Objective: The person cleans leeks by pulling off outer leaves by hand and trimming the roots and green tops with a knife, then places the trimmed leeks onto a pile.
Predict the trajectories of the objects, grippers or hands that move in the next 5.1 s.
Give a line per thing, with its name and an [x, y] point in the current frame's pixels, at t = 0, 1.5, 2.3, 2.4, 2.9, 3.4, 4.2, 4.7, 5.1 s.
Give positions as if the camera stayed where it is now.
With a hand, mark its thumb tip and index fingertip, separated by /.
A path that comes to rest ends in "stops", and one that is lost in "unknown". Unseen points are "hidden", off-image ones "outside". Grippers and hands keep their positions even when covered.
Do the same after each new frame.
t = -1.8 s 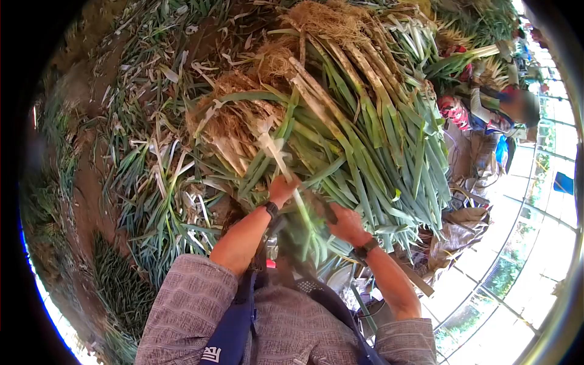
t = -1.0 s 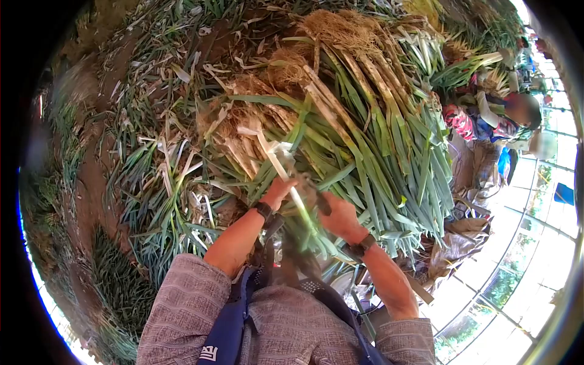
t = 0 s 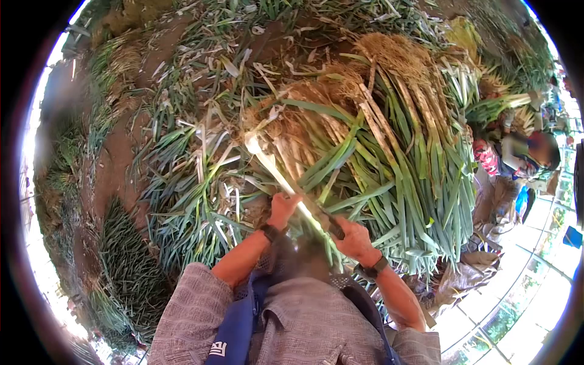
knife with dark handle: [325, 217] [401, 185] [419, 223] [423, 224] [408, 243] [393, 210] [380, 247] [380, 244] [380, 241]
leek with white stalk: [293, 196] [170, 179] [204, 207] stops
leek with long roots: [391, 159] [391, 159] [391, 157] [392, 160] [391, 200] [376, 206] [349, 201] [355, 195] [355, 194]
left hand: [302, 192]/[300, 194] [180, 174]/[173, 178] [384, 135]/[379, 141] [386, 136]/[380, 143] [390, 188]/[386, 191] [378, 206]/[372, 209] [347, 194]/[340, 195] [348, 181]/[348, 188] [351, 179]/[348, 184]
right hand: [335, 232]/[333, 217] [404, 202]/[409, 198] [421, 245]/[425, 240] [425, 248]/[428, 243] [414, 261]/[415, 254] [397, 222]/[399, 214] [390, 260]/[389, 253] [385, 261]/[386, 250] [382, 253]/[385, 240]

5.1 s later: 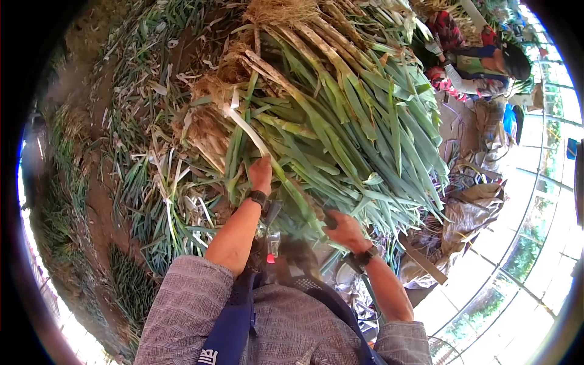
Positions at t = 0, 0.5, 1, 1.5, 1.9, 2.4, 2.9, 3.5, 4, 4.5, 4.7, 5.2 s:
knife with dark handle: [319, 212] [317, 206] [291, 188] [264, 167] [259, 166] [280, 188] [239, 164] [221, 179] [201, 169] [197, 176] [201, 172] [283, 159]
leek with long roots: [276, 168] [274, 154] [247, 150] [241, 139] [234, 152] [212, 129] [203, 155] [203, 164] [203, 159] [201, 146] [196, 133] [74, 189]
left hand: [268, 153]/[270, 159] [263, 134]/[263, 123] [207, 116]/[241, 114] [214, 123]/[231, 124] [193, 116]/[221, 122] [162, 100]/[179, 88] [136, 109]/[165, 135] [151, 134]/[164, 164] [156, 127]/[160, 150] [141, 131]/[157, 132] [139, 137]/[158, 121] [44, 203]/[59, 201]
right hand: [325, 225]/[327, 209] [323, 216]/[325, 202] [300, 208]/[301, 186] [277, 193]/[280, 164] [272, 189]/[271, 161] [286, 205]/[289, 184] [261, 184]/[257, 155] [245, 198]/[235, 167] [226, 192]/[217, 163] [209, 186]/[205, 165] [211, 185]/[209, 165] [304, 190]/[298, 159]

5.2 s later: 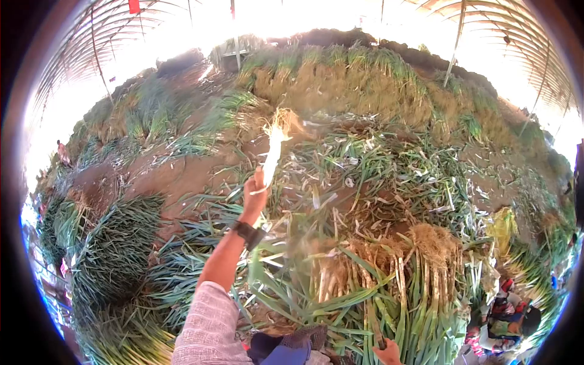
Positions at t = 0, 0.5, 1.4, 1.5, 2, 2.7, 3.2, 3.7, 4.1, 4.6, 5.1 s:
knife with dark handle: [376, 328] [386, 346] [400, 345] [400, 350] outside [369, 364] [370, 359] [371, 358] [369, 362] [378, 358] [380, 356]
leek with long roots: [264, 193] [253, 258] [270, 284] [270, 284] [270, 284] [270, 284] [270, 284] [270, 284] [270, 284] [270, 284] hidden
leek with broad leaves: [403, 306] [403, 306] [396, 310] [396, 309] [361, 336] [372, 320] [371, 317] [369, 325] [355, 327] [367, 323] [380, 300]
left hand: [260, 168]/[264, 189] [268, 247]/[262, 248] [406, 299]/[396, 300] [407, 298]/[398, 302] [374, 334]/[369, 338] [388, 307]/[385, 315] [379, 315]/[376, 318] [372, 316]/[367, 316] [364, 332]/[354, 331] [374, 326]/[374, 325] [385, 303]/[391, 300]
right hand: [371, 350]/[382, 334] [379, 362]/[385, 359] [394, 359]/[399, 357] [394, 363]/[398, 361] outside outside outside outside outside outside outside/[381, 363]

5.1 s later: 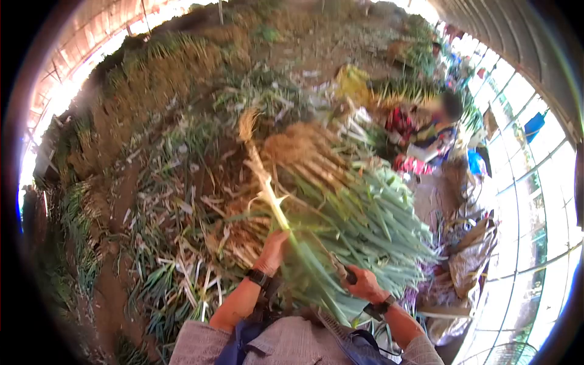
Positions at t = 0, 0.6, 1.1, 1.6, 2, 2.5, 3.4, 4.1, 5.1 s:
knife with dark handle: [338, 265] [358, 256] [334, 244] [334, 219] [326, 214] [293, 228] [288, 241] [288, 239] [310, 226]
leek with broad leaves: [286, 228] [303, 231] [297, 227] [298, 230] [286, 234] [260, 251] [266, 256] [255, 260] [210, 288]
left hand: [286, 229]/[289, 221] [294, 221]/[294, 212] [288, 208]/[289, 202] [292, 219]/[293, 218] [278, 225]/[283, 224] [243, 233]/[259, 249] [250, 235]/[263, 254] [223, 247]/[243, 248] [216, 280]/[212, 282]
right hand: [342, 279]/[347, 268] [365, 267]/[363, 255] [341, 252]/[342, 240] [339, 235]/[337, 217] [334, 229]/[332, 212] [303, 236]/[299, 224] [303, 250]/[296, 234] [301, 250]/[298, 234] [323, 237]/[325, 232]

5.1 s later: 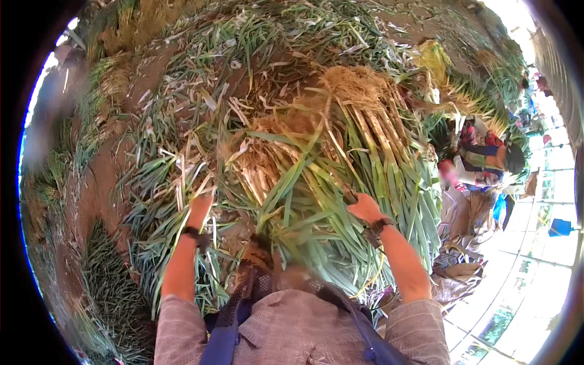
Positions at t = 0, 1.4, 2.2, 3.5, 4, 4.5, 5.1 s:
knife with dark handle: [341, 185] [332, 249] [324, 231] [320, 266] [320, 268] [322, 261] [322, 268]
leek with broad leaves: [203, 203] [199, 228] stops
slender leek: [306, 155] [318, 211] [311, 220] [301, 211] [299, 210] [299, 213] [294, 212]
left hand: [212, 198]/[207, 198] [321, 235]/[321, 236] [316, 246]/[312, 246] [306, 204]/[301, 208] [306, 200]/[301, 203] [302, 201]/[294, 207] [293, 193]/[298, 204]
right hand: [350, 205]/[353, 199] [336, 263]/[341, 256] [326, 242]/[330, 235] [326, 281]/[329, 273] [324, 283]/[328, 276] [324, 272]/[328, 265] [325, 275]/[327, 270]

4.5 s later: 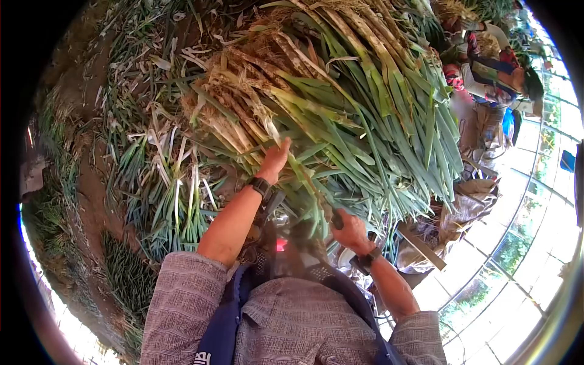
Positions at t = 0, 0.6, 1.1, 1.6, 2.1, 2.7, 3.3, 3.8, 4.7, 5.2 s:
knife with dark handle: [327, 207] [329, 215] [313, 186] [309, 170] [300, 163] [294, 161] [322, 139] [352, 128] [339, 206] [333, 202]
slender leek: [287, 153] [279, 155] [285, 155] [294, 174] [294, 173] [292, 179] [250, 170] [259, 121] [237, 119] [266, 141]
thick yellow-green leek: [306, 104] [306, 104] [306, 104] [306, 104] [306, 104] [306, 104] [306, 104] [306, 104] [276, 135] [288, 164]
left hand: [286, 137]/[280, 145] [271, 132]/[283, 142] [286, 154]/[293, 159] [298, 179]/[303, 182] [303, 184]/[307, 187] [301, 190]/[305, 193] [258, 156]/[259, 166] [265, 109]/[270, 116] [244, 102]/[247, 109] [282, 138]/[278, 143]
right hand: [332, 221]/[336, 210] [335, 224]/[336, 217] [320, 198]/[324, 187] [315, 183]/[319, 171] [304, 174]/[307, 160] [302, 171]/[303, 159] [324, 155]/[331, 148] [369, 152]/[371, 144] [354, 225]/[355, 214] [350, 228]/[351, 215]

